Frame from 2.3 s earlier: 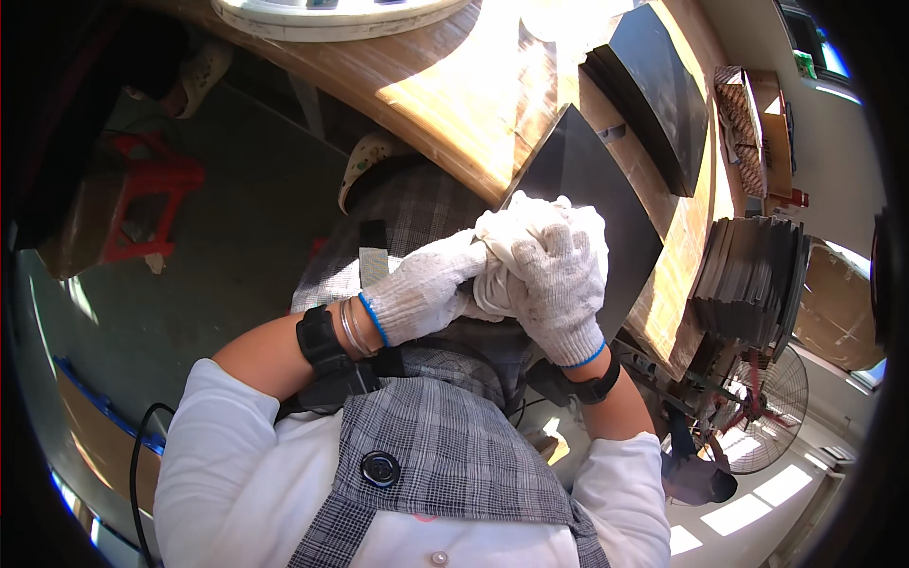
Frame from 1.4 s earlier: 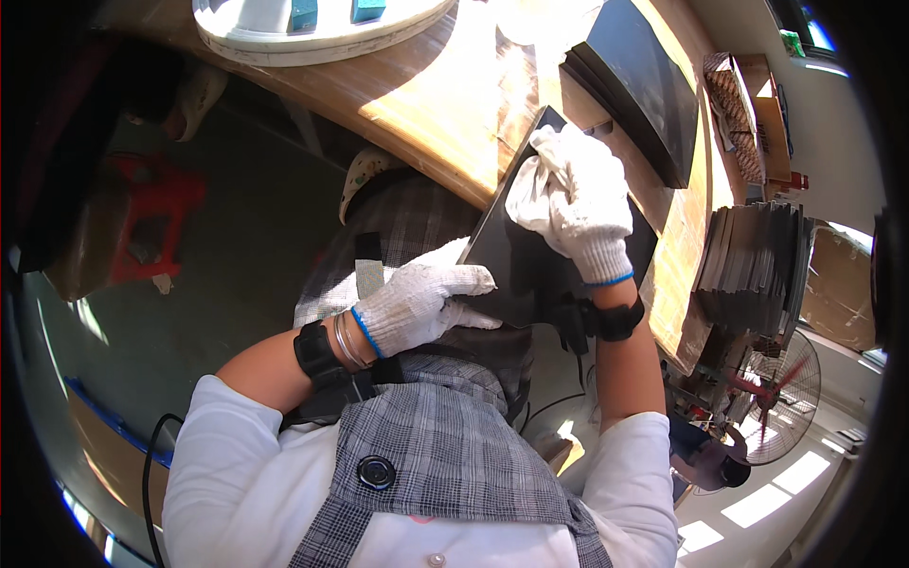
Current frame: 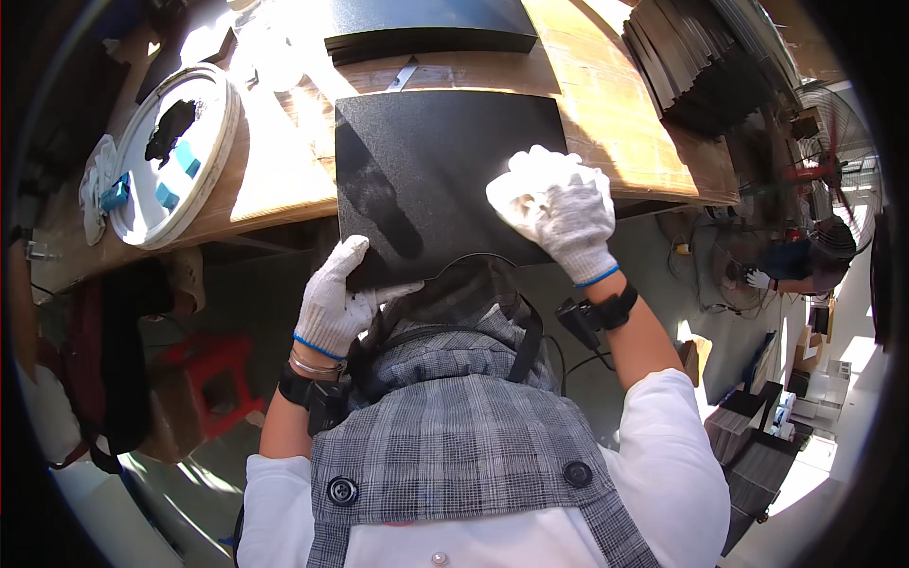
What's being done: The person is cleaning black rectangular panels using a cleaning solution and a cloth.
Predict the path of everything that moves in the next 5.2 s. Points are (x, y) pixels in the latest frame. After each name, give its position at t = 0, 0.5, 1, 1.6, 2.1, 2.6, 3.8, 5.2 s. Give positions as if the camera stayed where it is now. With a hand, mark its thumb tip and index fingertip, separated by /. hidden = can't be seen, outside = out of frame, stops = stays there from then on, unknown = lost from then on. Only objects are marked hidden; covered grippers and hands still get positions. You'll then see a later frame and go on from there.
black rectangular panel with notch: (443, 182) (462, 178) (467, 165) stops
white cloth: (528, 185) (579, 307) (498, 287) (507, 277) (539, 289) (541, 300) (575, 310) (587, 307)
clear plastic bottle with white cap: (273, 51) hidden hidden hidden (318, 144) (311, 165) (456, 66) (492, 167)
left hand: (360, 249)/(383, 237) (368, 246)/(380, 225) (378, 245)/(385, 225) (288, 35)/(228, 14) (318, 186)/(308, 103) (292, 207)/(299, 148) (479, 90)/(515, 51) (494, 184)/(544, 161)
right hand: (517, 197)/(524, 165) (584, 293)/(569, 279) (484, 273)/(473, 253) (515, 264)/(505, 234) (529, 285)/(521, 258) (535, 292)/(530, 265) (584, 281)/(556, 284) (597, 272)/(579, 263)

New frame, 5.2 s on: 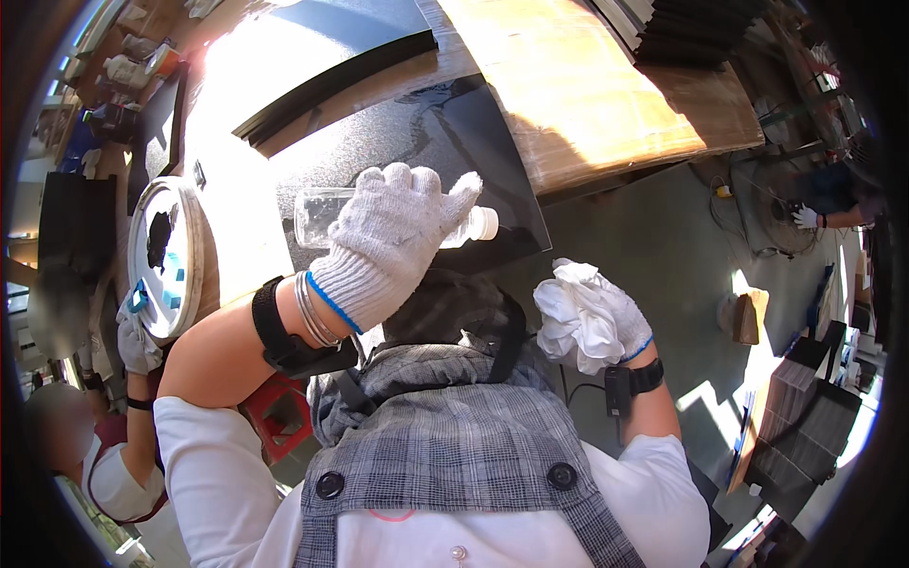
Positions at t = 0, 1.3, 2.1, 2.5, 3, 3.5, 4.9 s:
black rectangular panel with notch: (426, 163) (426, 163) (426, 163) (399, 195) (401, 201) (415, 187) (402, 192)
white cloth: (574, 318) (608, 273) (484, 219) (453, 152) (389, 152) (463, 71) (465, 176)
clear plastic bottle with white cap: (391, 220) (173, 153) (192, 154) stops
left hand: (414, 226)/(469, 177) (214, 133)/(193, 132) (337, 250)/(321, 223) (391, 285)/(405, 240) (395, 290)/(406, 252) (402, 289)/(410, 252) (390, 288)/(401, 245)
right hand: (579, 276)/(560, 267) (616, 225)/(601, 221) (458, 222)/(478, 221) (428, 167)/(445, 140) (370, 171)/(373, 167) (443, 71)/(459, 69) (454, 209)/(454, 195)

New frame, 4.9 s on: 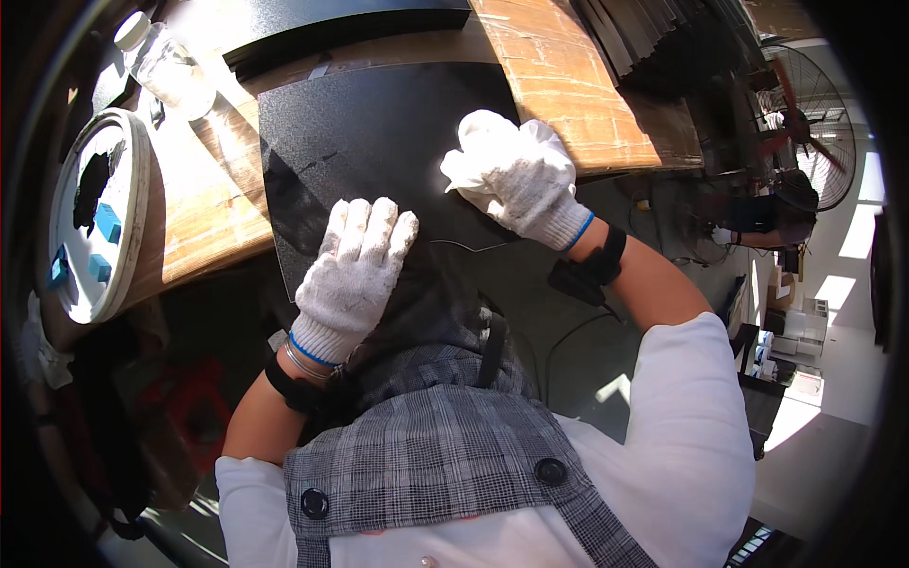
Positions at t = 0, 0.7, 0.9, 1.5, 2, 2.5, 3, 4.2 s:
black rectangular panel with notch: (391, 163) (409, 150) (405, 149) (391, 156) (406, 156) (392, 160) (404, 147) (425, 164)
white cloth: (483, 153) (522, 202) (535, 202) (480, 123) (520, 121) (381, 142) (334, 180) (382, 113)
left hand: (382, 261)/(405, 213) (353, 248)/(393, 208) (348, 246)/(388, 206) (353, 251)/(388, 210) (357, 250)/(399, 207) (394, 258)/(400, 229) (431, 255)/(436, 223) (372, 266)/(381, 236)
right hand: (465, 183)/(467, 170) (470, 249)/(475, 252) (490, 238)/(507, 242) (397, 138)/(397, 107) (432, 106)/(442, 81) (331, 236)/(317, 197) (335, 272)/(298, 251) (283, 178)/(283, 155)

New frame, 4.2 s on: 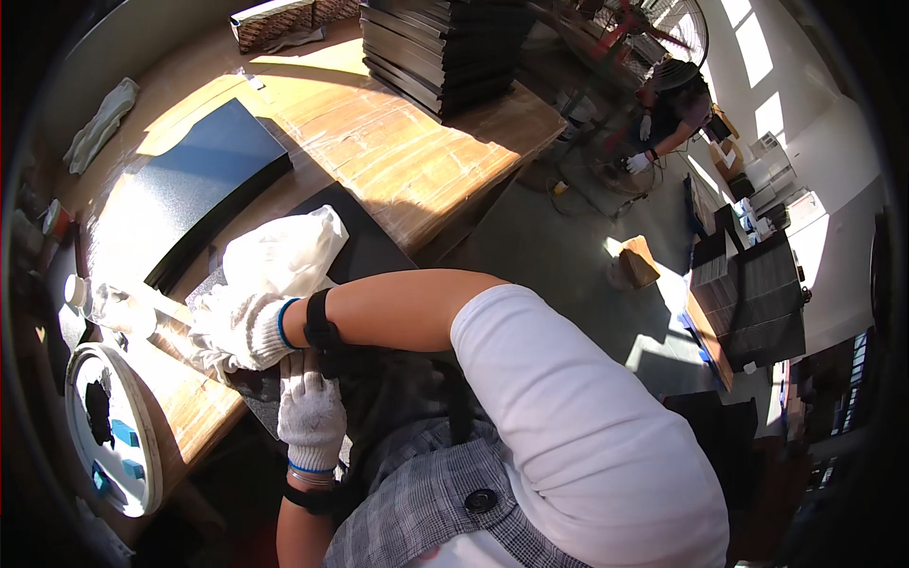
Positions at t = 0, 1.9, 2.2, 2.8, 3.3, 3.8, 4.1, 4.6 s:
black rectangular panel with notch: (320, 291) (293, 312) (269, 336) (260, 324) (252, 330) (261, 340) (237, 356) (239, 345)
white cloth: (270, 270) (277, 277) (353, 213) (308, 341) (310, 343) (363, 313) (296, 386) (305, 380)
left hand: (326, 388)/(320, 362) (338, 381)/(329, 347) (291, 420)/(266, 403) (240, 416)/(267, 377) (230, 419)/(260, 375) (277, 419)/(278, 389) (267, 433)/(272, 400) (283, 424)/(287, 400)
right hand: (229, 356)/(221, 338) (255, 322)/(233, 303) (303, 242)/(283, 228) (355, 387)/(305, 383) (329, 382)/(286, 370) (351, 265)/(321, 241) (321, 387)/(290, 391) (340, 382)/(304, 393)

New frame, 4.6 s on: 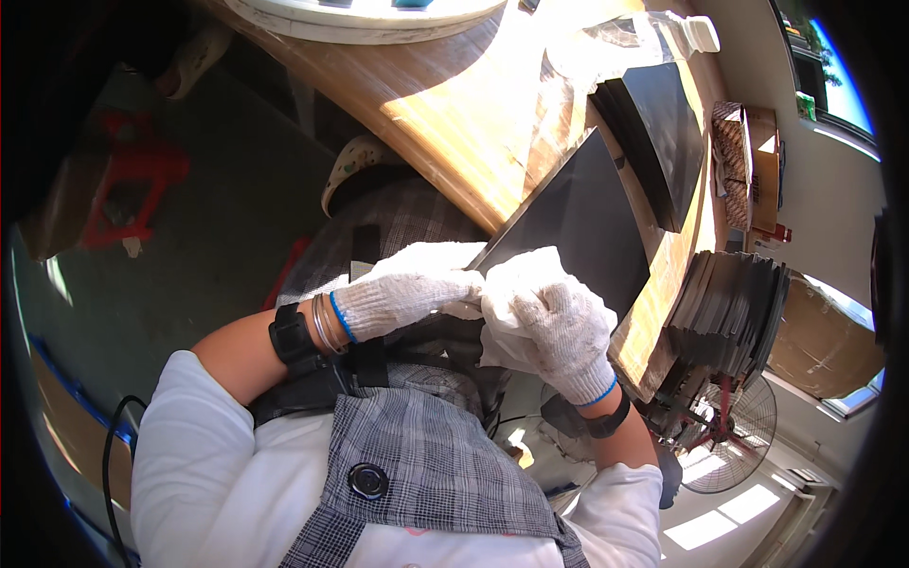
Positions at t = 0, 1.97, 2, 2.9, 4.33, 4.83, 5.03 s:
black rectangular panel with notch: (575, 234) (586, 222) (588, 223) (568, 235) (578, 272) (559, 263) (569, 258)
white cloth: (518, 295) (520, 265) (521, 266) (581, 329) (691, 323) (576, 248) (604, 269)
left hand: (481, 285)/(488, 270) (481, 278)/(486, 277) (482, 276)/(488, 276) (472, 277)/(487, 274) (467, 248)/(483, 250) (444, 265)/(451, 263) (513, 145)/(505, 117)
right hand: (522, 335)/(512, 301) (523, 277)/(517, 260) (522, 283)/(516, 267) (649, 296)/(634, 274) (728, 375)/(734, 352) (572, 277)/(592, 249) (601, 293)/(616, 271)

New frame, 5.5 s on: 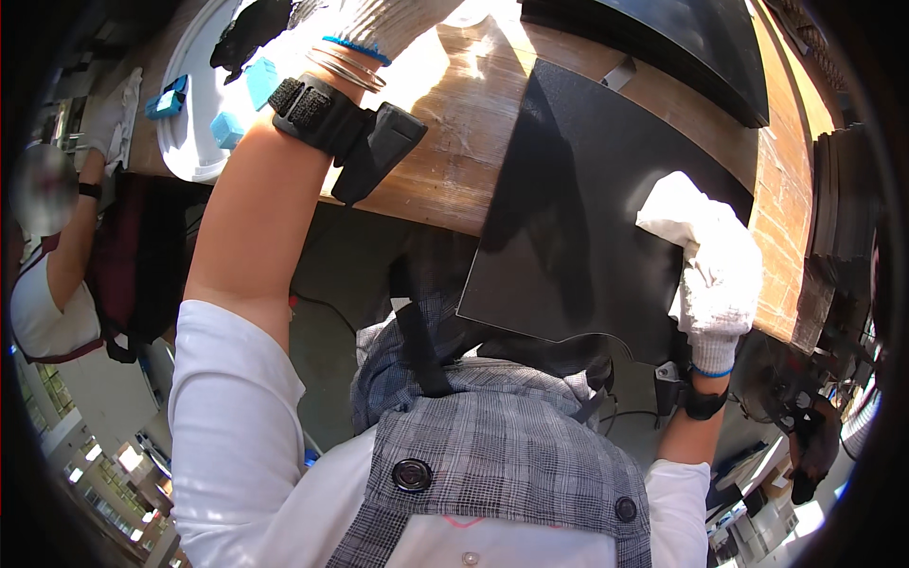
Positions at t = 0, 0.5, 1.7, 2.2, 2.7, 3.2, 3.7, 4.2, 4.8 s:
black rectangular panel with notch: (596, 220) (596, 220) (596, 220) (596, 220) (596, 220) (626, 157) (635, 195) (629, 215) (628, 202)
white cloth: (679, 216) (672, 204) (672, 206) (678, 240) (686, 227) (531, 215) (521, 209) (508, 197) (557, 144)
clear plastic bottle with white cap: (469, 11) (397, 287) (405, 276) (409, 129) outside stops
left hand: outside (410, 340)/(403, 233) (394, 318)/(387, 220) outside (556, 192)/(542, 106) (649, 322)/(653, 288) (651, 353)/(662, 311) (647, 353)/(660, 312) (688, 304)/(699, 269)
right hand: (687, 270)/(703, 251) (685, 251)/(707, 226) (691, 258)/(708, 231) (691, 261)/(693, 235) (687, 238)/(689, 207) (548, 229)/(549, 198) (545, 219)/(525, 195) (532, 232)/(521, 212) (573, 168)/(563, 145)

